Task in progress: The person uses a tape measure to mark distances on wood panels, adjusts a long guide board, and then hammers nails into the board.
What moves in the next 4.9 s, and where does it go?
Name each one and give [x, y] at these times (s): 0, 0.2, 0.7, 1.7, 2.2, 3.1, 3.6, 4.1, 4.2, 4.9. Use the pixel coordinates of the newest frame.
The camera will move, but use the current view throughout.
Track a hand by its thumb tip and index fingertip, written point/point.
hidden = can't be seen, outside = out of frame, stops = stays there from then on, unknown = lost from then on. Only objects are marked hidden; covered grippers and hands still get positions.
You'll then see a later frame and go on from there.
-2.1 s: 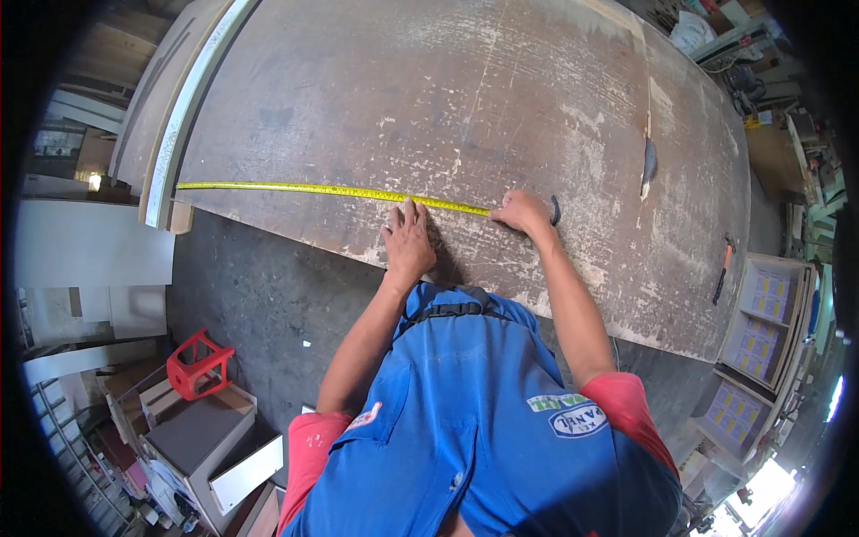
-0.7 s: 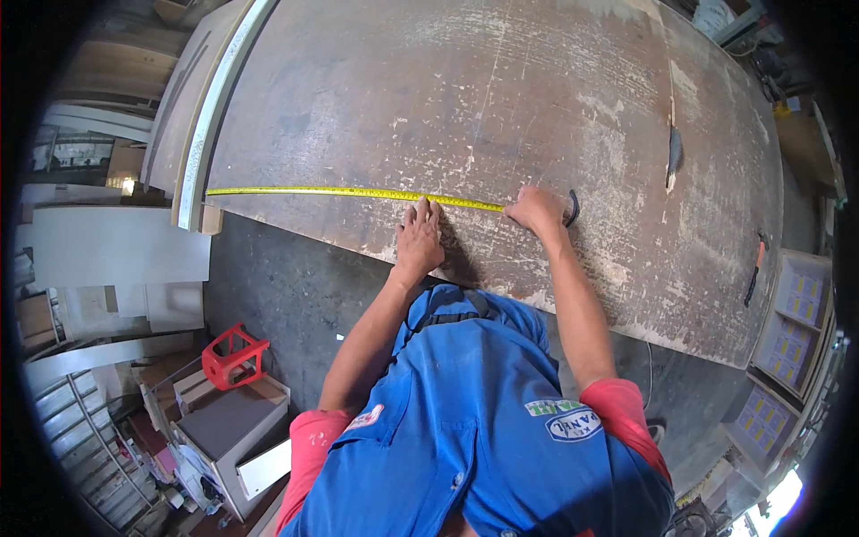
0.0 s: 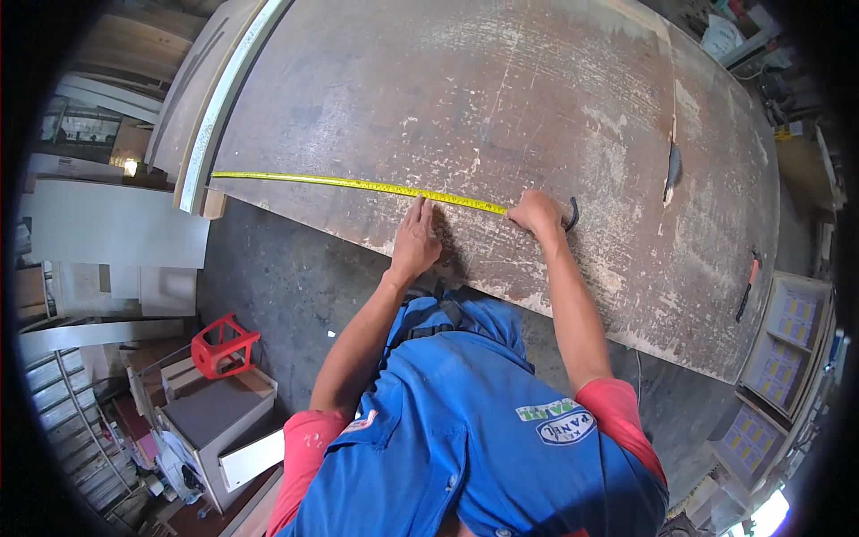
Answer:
yellow tape measure with black case: [387, 188] [384, 185] [385, 180] [356, 171] [297, 149] [263, 197] [261, 201] [242, 238] [251, 251] [320, 295]
long white guide board with wooden edges: [223, 91] [223, 91] [223, 91] [223, 91] [223, 91] [223, 91] [223, 91] [235, 94] [242, 89] [236, 68]
left hand: [432, 238]/[428, 197] [411, 259]/[405, 223] [384, 382]/[384, 378] [411, 361]/[409, 356] [379, 354]/[379, 350] [254, 285]/[261, 288] [198, 191]/[205, 197] [214, 192]/[218, 197] [217, 191]/[219, 197] [323, 273]/[335, 275]
right hand: [514, 210]/[525, 201] [515, 209]/[529, 200] [511, 205]/[527, 195] [507, 226]/[510, 225] [413, 202]/[420, 203] [248, 200]/[262, 200] [249, 197]/[265, 198] [236, 229]/[248, 235] [245, 241]/[257, 246] [301, 291]/[323, 290]

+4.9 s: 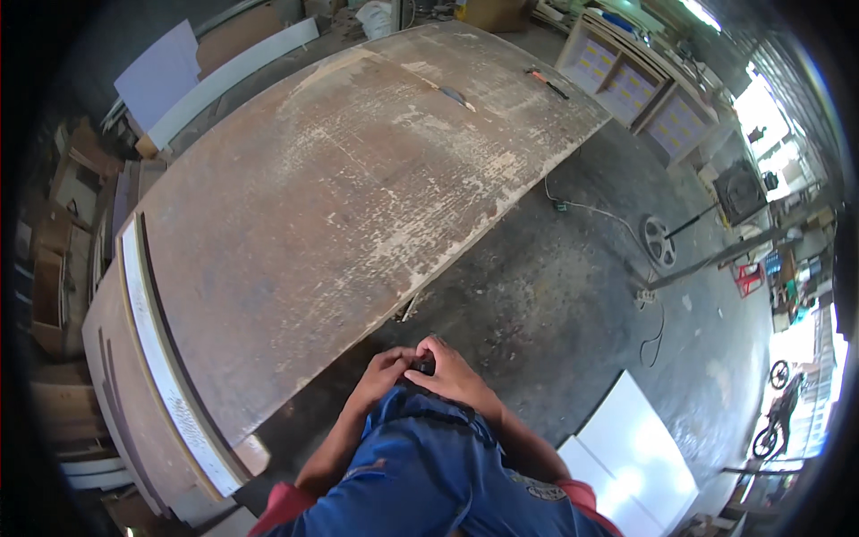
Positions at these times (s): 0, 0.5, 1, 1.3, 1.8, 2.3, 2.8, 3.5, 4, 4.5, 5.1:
yellow tape measure with black case: [423, 362] [469, 238] [447, 165] [438, 149] [429, 137] [426, 128] [422, 132] [417, 127] stops
left hand: [403, 352]/[410, 348] [322, 187]/[320, 185] [422, 164]/[427, 163] [411, 167]/[415, 168] [376, 176]/[354, 180] [384, 166]/[364, 161] [384, 163]/[366, 161] [382, 158]/[365, 156] stops
right hand: [411, 369]/[421, 350] [621, 301]/[617, 289] [568, 177]/[562, 169] [535, 127]/[524, 120] [529, 101]/[522, 97] [514, 96]/[505, 91] [509, 97]/[500, 91] [494, 100]/[486, 93] stops

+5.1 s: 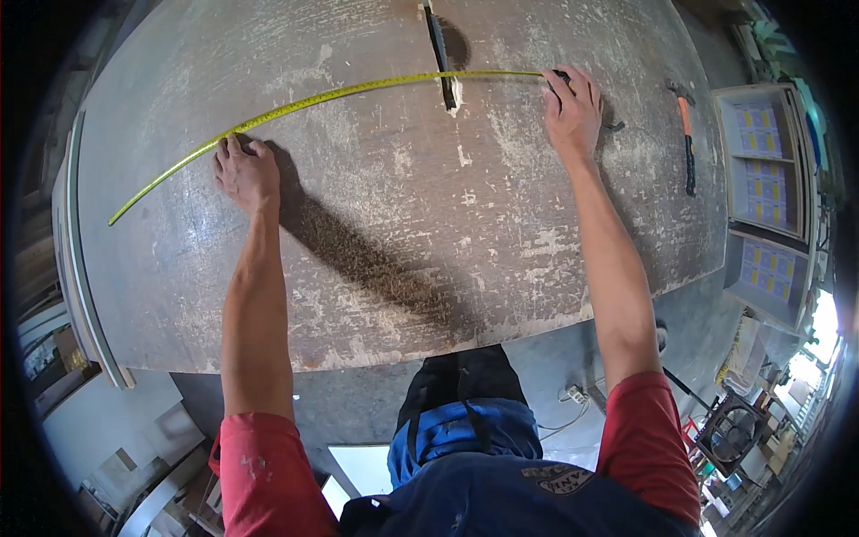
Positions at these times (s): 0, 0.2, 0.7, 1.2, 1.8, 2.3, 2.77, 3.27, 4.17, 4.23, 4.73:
yellow tape measure with black case: [333, 94] [335, 93] [340, 92] [341, 93] [340, 93] [340, 93] [341, 92] [343, 92] [349, 90] stops

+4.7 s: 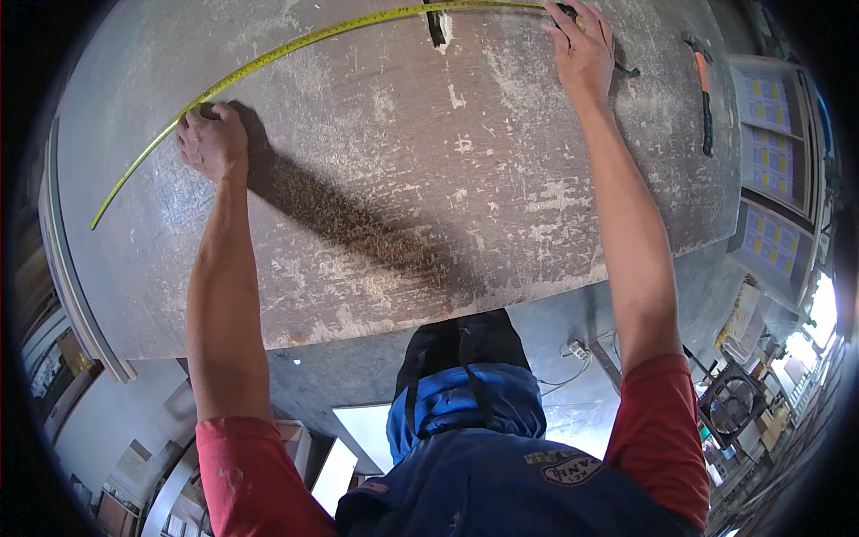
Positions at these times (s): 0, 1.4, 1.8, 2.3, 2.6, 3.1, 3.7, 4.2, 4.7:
yellow tape measure with black case: [322, 35] [313, 40] [301, 44] [295, 48] [297, 46] [302, 46] [309, 41] [258, 68] [215, 96]
right hand: [564, 32]/[555, 8] [551, 21]/[544, 0] [551, 25]/[544, 4] [550, 25]/[545, 5] [550, 26]/[545, 6] [550, 26]/[543, 6] [550, 23]/[543, 4] [481, 27]/outside [430, 32]/outside

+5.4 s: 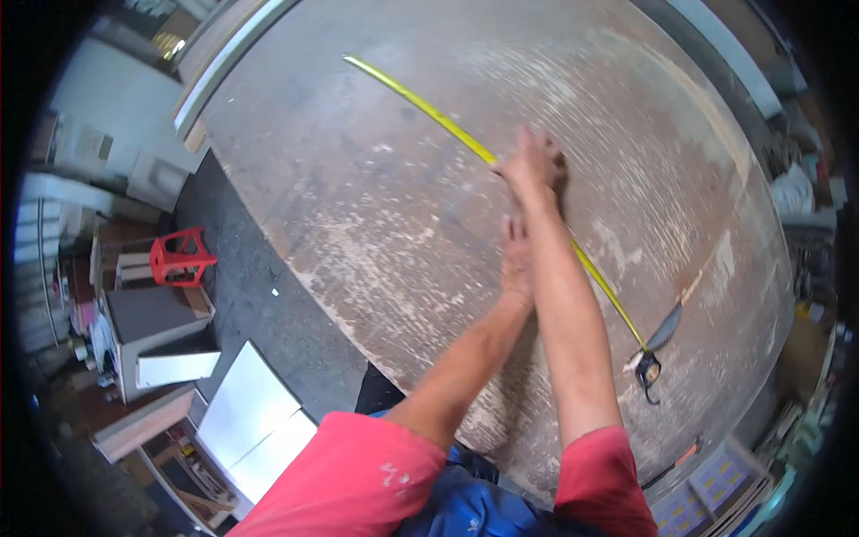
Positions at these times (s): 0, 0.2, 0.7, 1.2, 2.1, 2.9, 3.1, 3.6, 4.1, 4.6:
yellow tape measure with black case: [491, 160] [519, 169] [525, 166] [526, 177] [516, 166] [514, 161] stops
long white guide board with wooden edges: [225, 54] [225, 54] [225, 54] [247, 33] [293, 52] [302, 68] [307, 71] [312, 74] stops
left hand: [554, 244]/[548, 209] [570, 260]/[569, 225] [189, 140]/[186, 152] [200, 151]/[207, 149] [217, 199]/[229, 191] [223, 193]/[238, 182] [226, 198]/[240, 188] stops
right hand: [498, 166]/[525, 128] [530, 177]/[552, 128] [548, 197]/[561, 140] [546, 202]/[564, 147] [542, 195]/[560, 142] stops

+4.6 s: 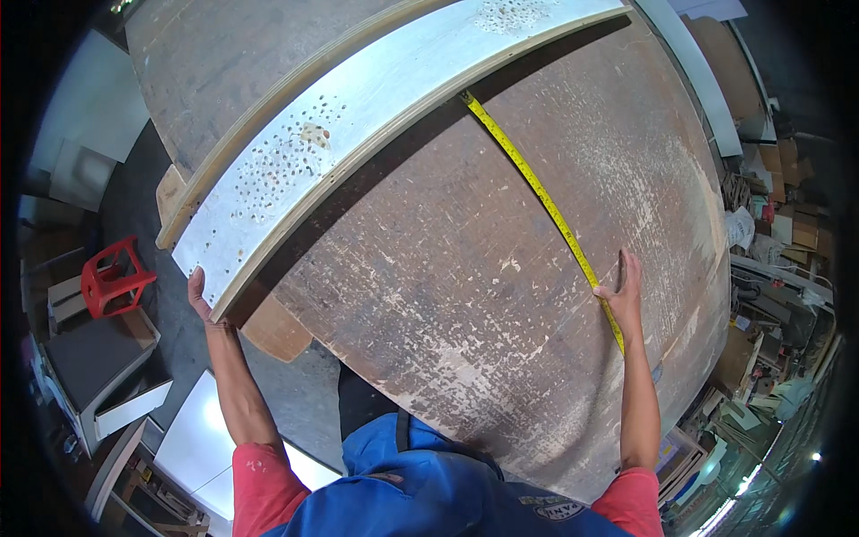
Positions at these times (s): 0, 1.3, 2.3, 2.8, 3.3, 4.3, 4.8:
yellow tape measure with black case: [573, 246] [576, 246] [573, 224] [576, 229] [580, 258] [622, 349] [625, 361]
long white guide board with wooden edges: [374, 95] [375, 98] [340, 118] [335, 121] [631, 241] stops
left hand: [196, 269]/[209, 242] [198, 249]/[187, 233] [209, 247]/[197, 230] [210, 247]/[194, 230] [573, 357]/[597, 331] [582, 315]/[598, 295] [583, 314]/[597, 293]
right hand: [598, 289]/[624, 246] [593, 280]/[621, 240] [597, 269]/[619, 230] [596, 270]/[619, 229] [589, 270]/[619, 231] [627, 396]/[648, 392] [633, 407]/[643, 401]

